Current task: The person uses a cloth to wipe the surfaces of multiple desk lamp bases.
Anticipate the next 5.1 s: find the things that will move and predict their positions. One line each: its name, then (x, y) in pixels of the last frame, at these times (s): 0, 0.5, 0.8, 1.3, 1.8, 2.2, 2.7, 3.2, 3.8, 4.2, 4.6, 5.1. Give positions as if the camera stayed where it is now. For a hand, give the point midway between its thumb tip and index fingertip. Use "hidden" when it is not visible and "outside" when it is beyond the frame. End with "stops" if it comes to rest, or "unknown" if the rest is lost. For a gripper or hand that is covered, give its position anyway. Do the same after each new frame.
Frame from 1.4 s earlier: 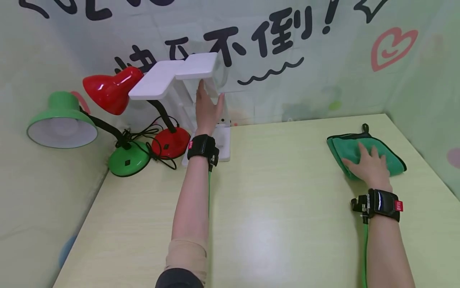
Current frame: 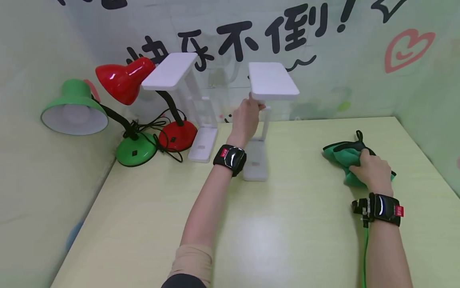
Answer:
white folding desk lamp: (261, 107) (271, 110) stops
green cloth with black trim: (357, 161) (299, 158) (280, 162) (282, 170) (282, 164) (281, 170) (281, 165) (281, 170) (280, 160) (281, 174) (281, 163) (281, 172)
left hand: (254, 104) (263, 107) stops
right hand: (348, 162) (300, 154) (269, 155) (263, 166) (263, 158) (263, 163) (262, 158) (263, 162) (262, 154) (262, 165) (262, 156) (262, 163)

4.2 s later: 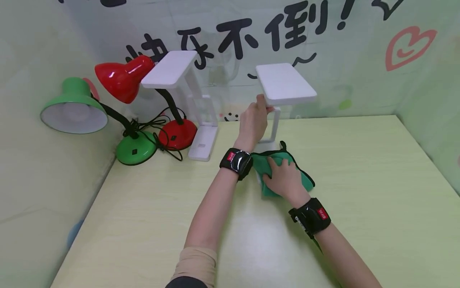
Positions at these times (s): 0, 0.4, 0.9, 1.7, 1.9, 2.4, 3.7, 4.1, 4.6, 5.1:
green cloth with black trim: (281, 173) (281, 161) (281, 170) (284, 175) (281, 174) (280, 172) (264, 163) (267, 175) (264, 162) (269, 172)
left hand: (264, 105) (264, 105) (264, 104) (257, 128) (263, 151) (285, 168) (260, 156) (263, 165) (260, 155) (263, 163)
right hand: (262, 164) (261, 154) (262, 161) (260, 95) (251, 102) (254, 99) stops

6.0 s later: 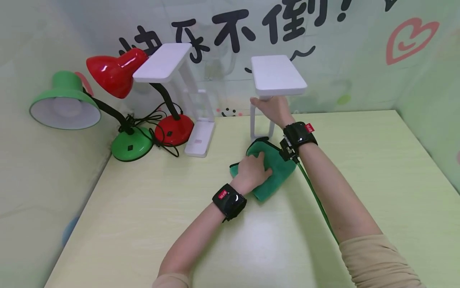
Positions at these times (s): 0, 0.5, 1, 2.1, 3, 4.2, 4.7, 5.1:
green cloth with black trim: (265, 170) (262, 158) (267, 173) (275, 172) (277, 170) (267, 160) (268, 173) (263, 160)
left hand: (262, 159) (259, 150) (266, 163) (281, 170) (279, 165) (265, 152) (264, 165) (259, 150)

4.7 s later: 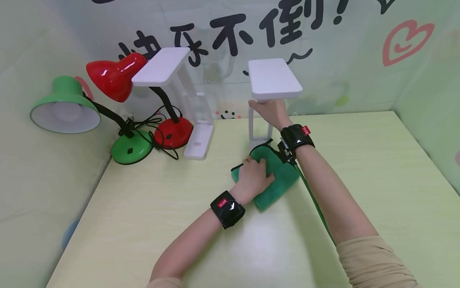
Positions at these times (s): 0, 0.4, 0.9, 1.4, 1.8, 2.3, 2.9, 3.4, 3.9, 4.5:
green cloth with black trim: (267, 175) (261, 162) (264, 175) (260, 161) (262, 168) (263, 174) (262, 175) (260, 181) (259, 179) (265, 191)
left hand: (263, 166) (257, 152) (259, 163) (256, 150) (258, 157) (258, 162) (257, 165) (256, 172) (255, 171) (260, 179)

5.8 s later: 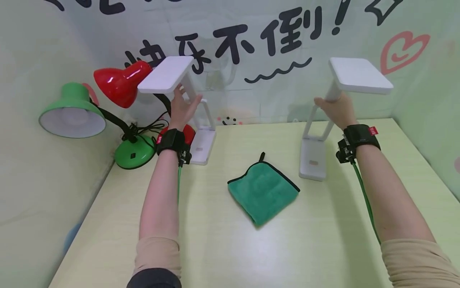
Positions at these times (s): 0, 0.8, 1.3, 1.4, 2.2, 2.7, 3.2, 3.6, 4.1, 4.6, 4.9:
white folding desk lamp: (195, 99) (198, 101) (210, 107) (212, 108) (262, 119) (272, 123) stops
green cloth with black trim: (263, 191) (263, 191) (261, 193) (259, 194) (272, 172) (274, 174) (273, 177) (273, 174) (274, 173) stops
left hand: (191, 91) (199, 97) (215, 99) (217, 100) (258, 116) (266, 115) stops
right hand: (314, 100) (306, 125) (261, 182) (263, 185) (279, 164) (263, 172) (262, 171) (262, 167) (262, 168) (262, 161) (262, 164)

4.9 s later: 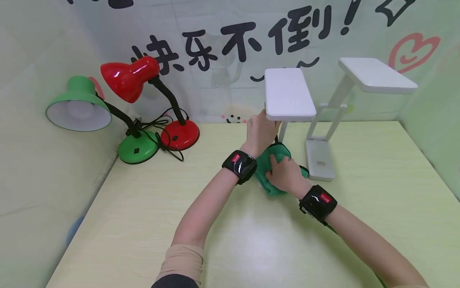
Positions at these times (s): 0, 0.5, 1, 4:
green cloth with black trim: (277, 169) (277, 169) (278, 177) (264, 161)
left hand: (272, 114) (273, 114) (273, 114) (262, 163)
right hand: (266, 163) (266, 161) (265, 168) (262, 120)

